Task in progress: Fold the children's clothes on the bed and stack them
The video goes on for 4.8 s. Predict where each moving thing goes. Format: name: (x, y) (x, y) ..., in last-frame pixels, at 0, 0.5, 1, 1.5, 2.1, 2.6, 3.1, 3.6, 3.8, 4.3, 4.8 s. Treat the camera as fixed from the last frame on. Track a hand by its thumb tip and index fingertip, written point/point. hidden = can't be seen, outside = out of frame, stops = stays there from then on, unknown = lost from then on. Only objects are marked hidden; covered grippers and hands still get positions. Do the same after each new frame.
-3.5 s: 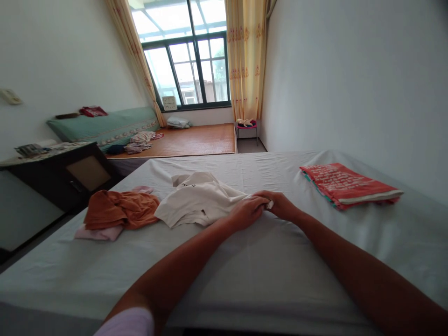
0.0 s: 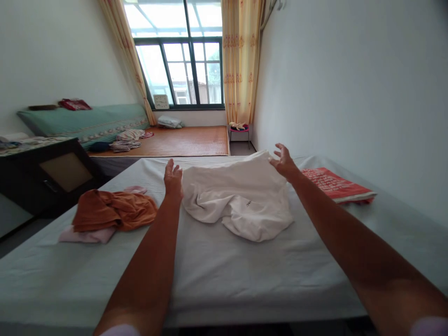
white T-shirt with cartoon print: (234, 194) (232, 194) (237, 211) (235, 191) (235, 197) stops
left hand: (183, 169)/(178, 160) (187, 209)/(194, 200) (170, 233)/(175, 232) (189, 184)/(188, 182) (180, 207)/(183, 204) (190, 198)/(190, 191) (189, 199)/(189, 193) (186, 202)/(190, 194) (189, 196)/(194, 190) (216, 209)/(222, 202) (260, 196)/(263, 186)
right hand: (264, 166)/(264, 151) (265, 227)/(257, 222) (294, 234)/(290, 239) (284, 191)/(279, 192) (292, 206)/(291, 209) (278, 201)/(273, 199) (285, 194)/(286, 195) (295, 208)/(297, 206) (291, 200)/(293, 199) (290, 193)/(286, 182) (287, 179)/(286, 181)

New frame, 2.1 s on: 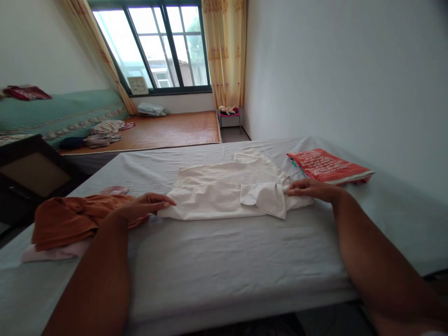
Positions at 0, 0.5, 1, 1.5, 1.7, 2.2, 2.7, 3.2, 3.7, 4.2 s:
left hand: (167, 208)/(171, 204) (178, 196)/(178, 187) (177, 197)/(178, 189) (175, 200)/(179, 190) (178, 194)/(183, 186) (210, 204)/(215, 196) (257, 186)/(259, 175) (243, 175)/(248, 172) (252, 181)/(254, 178) (254, 183)/(254, 184)
right hand: (292, 195)/(290, 197) (276, 190)/(271, 188) (284, 183)/(284, 183) (294, 196)/(296, 193) (290, 188)/(291, 186) (288, 180)/(284, 169) (285, 165)/(284, 167) (281, 173)/(278, 170) (285, 174)/(278, 171) (280, 179)/(272, 170)

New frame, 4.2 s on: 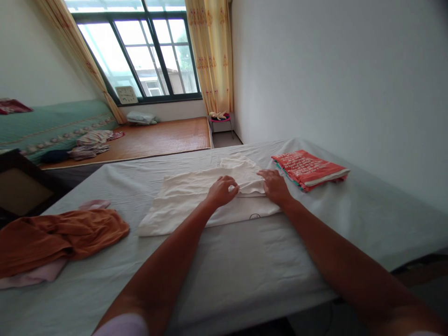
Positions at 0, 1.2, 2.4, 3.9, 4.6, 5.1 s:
white T-shirt with cartoon print: (211, 196) (209, 197) (213, 200) (217, 203) (209, 206) (210, 206)
left hand: (237, 189)/(238, 189) (158, 191)/(156, 183) (168, 179)/(171, 178) (152, 202)/(162, 199) (154, 202)/(160, 200) (156, 199)/(160, 203)
right hand: (263, 183)/(255, 175) (244, 198)/(240, 190) (237, 158)/(238, 158) (277, 193)/(274, 195) (248, 176)/(243, 175) (231, 197)/(229, 188)

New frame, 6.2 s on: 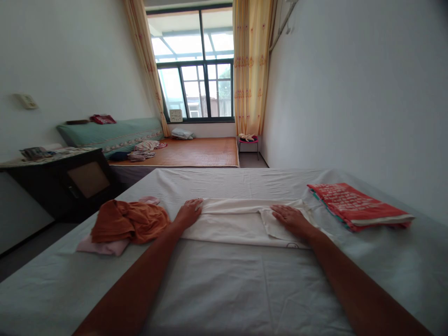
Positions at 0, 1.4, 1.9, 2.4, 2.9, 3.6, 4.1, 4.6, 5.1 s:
white T-shirt with cartoon print: (244, 221) (237, 219) (233, 220) (245, 220) (255, 221) (254, 220) stops
left hand: (201, 208)/(204, 201) (190, 203)/(193, 197) (185, 210)/(186, 203) (212, 199)/(212, 187) (230, 213)/(234, 206) (239, 212)/(237, 202) (246, 224)/(254, 225) (252, 232)/(256, 234) (247, 222)/(250, 228)
right hand: (274, 215)/(271, 209) (282, 210)/(278, 204) (280, 213)/(275, 208) (288, 206)/(282, 204) (285, 208)/(280, 207) (290, 205)/(284, 203) (279, 211)/(272, 208) (281, 210)/(272, 206) (269, 222)/(262, 213)

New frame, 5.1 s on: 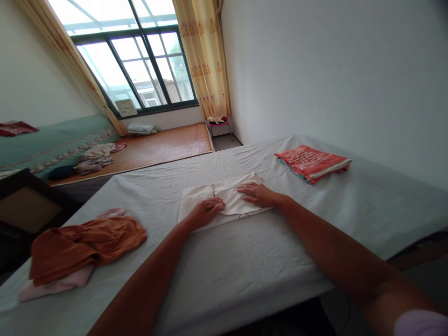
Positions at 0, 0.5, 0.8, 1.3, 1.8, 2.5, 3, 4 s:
white T-shirt with cartoon print: (227, 200) (226, 203) (226, 203) (217, 199) (228, 197) (226, 202) stops
left hand: (221, 206)/(226, 210) (185, 199)/(181, 192) (192, 203)/(189, 192) (194, 184)/(194, 173) (243, 189)/(246, 179) (222, 199)/(223, 188) (221, 199)/(221, 188) (209, 194)/(213, 187)
right hand: (244, 199)/(236, 193) (257, 180)/(253, 182) (259, 176)/(256, 179) (257, 178)/(253, 179) (257, 178)/(253, 179) (231, 183)/(224, 180) (232, 188)/(231, 181) (224, 202)/(218, 193)

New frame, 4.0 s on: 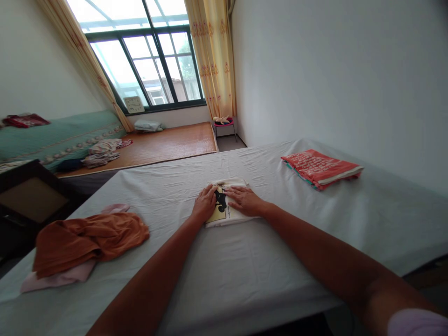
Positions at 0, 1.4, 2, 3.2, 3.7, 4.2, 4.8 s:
white T-shirt with cartoon print: (230, 203) (231, 202) (231, 211) (237, 191) (249, 178) (321, 168) (321, 168)
right hand: (229, 203)/(224, 194) (241, 191)/(242, 181) (239, 195)/(235, 181) (243, 192)/(238, 184) (255, 175)/(256, 168) (334, 144)/(333, 143) (259, 192)/(252, 186)

